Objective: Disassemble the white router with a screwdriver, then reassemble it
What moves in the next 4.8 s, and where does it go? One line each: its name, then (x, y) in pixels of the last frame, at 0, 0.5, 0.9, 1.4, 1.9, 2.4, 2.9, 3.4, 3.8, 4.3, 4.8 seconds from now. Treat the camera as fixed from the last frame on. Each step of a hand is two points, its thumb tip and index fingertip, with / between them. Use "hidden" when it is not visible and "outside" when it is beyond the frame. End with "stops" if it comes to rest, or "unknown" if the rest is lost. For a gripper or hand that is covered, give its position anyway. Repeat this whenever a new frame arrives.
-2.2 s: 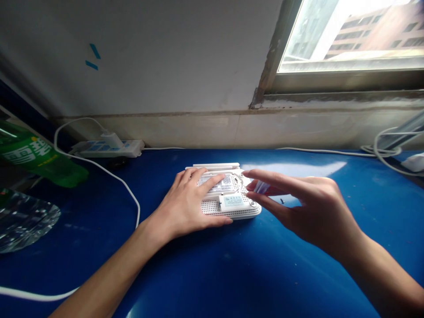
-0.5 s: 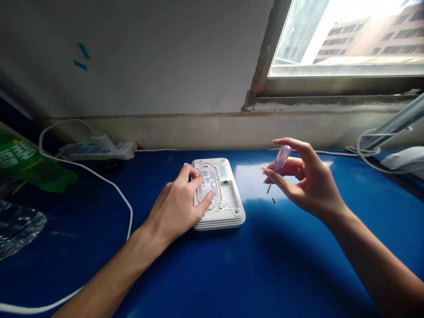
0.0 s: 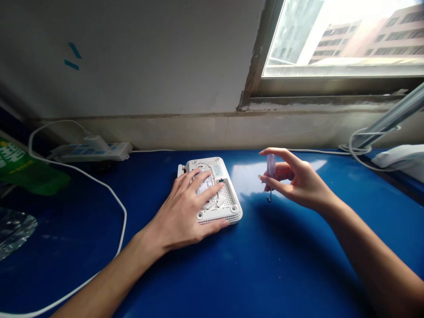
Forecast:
clear-handled screwdriver: (271, 174) (264, 175) (254, 178) (244, 190) (235, 197) (245, 194) (246, 197) (249, 191) (244, 192) (243, 193) (243, 196)
small black screw: (268, 199) (245, 206) (233, 209) hidden hidden hidden hidden hidden hidden hidden hidden
right hand: (259, 179)/(260, 157) (252, 178)/(267, 146) (240, 183)/(256, 153) (232, 200)/(237, 168) (230, 202)/(223, 177) (239, 195)/(234, 181) (239, 196)/(234, 187) (241, 192)/(237, 181) (240, 193)/(231, 182) (241, 193)/(232, 182) (238, 197)/(228, 186)

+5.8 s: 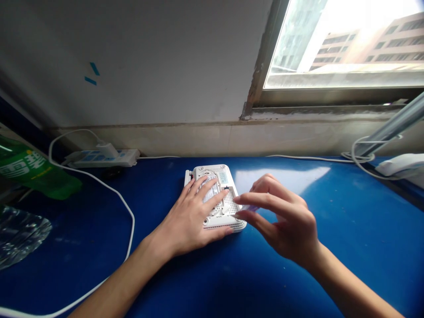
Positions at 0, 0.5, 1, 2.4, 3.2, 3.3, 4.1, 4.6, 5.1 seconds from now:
left hand: (232, 232)/(227, 192) (232, 232)/(228, 191) (234, 233)/(228, 189) (218, 206)/(222, 186) stops
right hand: (238, 208)/(234, 199) (243, 202)/(237, 194) (248, 199)/(235, 186) (249, 199)/(234, 182) (247, 199)/(233, 183) (247, 200)/(234, 185) (242, 203)/(232, 189) stops

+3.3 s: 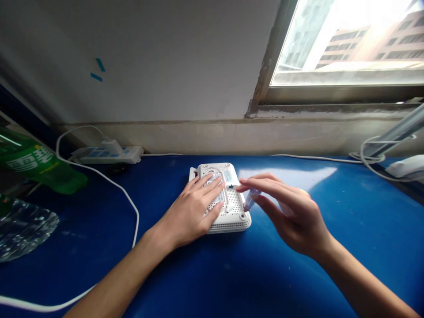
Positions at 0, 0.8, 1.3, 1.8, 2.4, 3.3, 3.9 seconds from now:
right hand: (254, 198)/(241, 182) (248, 202)/(238, 187) (250, 203)/(238, 187) (250, 202)/(238, 186) (253, 201)/(237, 183) (245, 205)/(242, 190) (243, 207)/(238, 190)

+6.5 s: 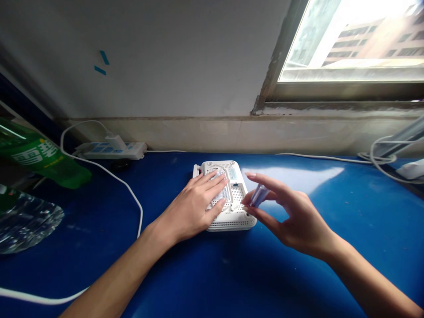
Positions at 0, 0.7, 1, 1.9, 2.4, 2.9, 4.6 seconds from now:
white router: (225, 196) (224, 200) (219, 206) (226, 186) (209, 178) (218, 182) (229, 196)
clear-handled screwdriver: (257, 198) (281, 171) (270, 178) (274, 188) (279, 192) stops
left hand: (225, 200)/(228, 180) (228, 240)/(240, 215) (233, 244)/(224, 215) (230, 192)/(209, 145) (209, 170)/(184, 153) (212, 170)/(196, 151) (195, 171)/(188, 184)
right hand: (250, 208)/(247, 174) (272, 169)/(288, 143) (263, 179)/(264, 165) (266, 174)/(260, 166) (237, 214)/(236, 168) (232, 223)/(231, 175) (264, 188)/(285, 203)

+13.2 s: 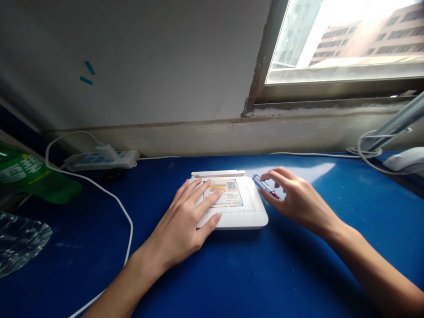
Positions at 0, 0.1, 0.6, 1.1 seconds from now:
left hand: (216, 213)/(221, 192) (217, 214)/(222, 192) (220, 230)/(225, 191) (219, 228)/(224, 191)
right hand: (260, 189)/(259, 183) (259, 190)/(256, 179) (261, 189)/(257, 180) (268, 184)/(262, 172)

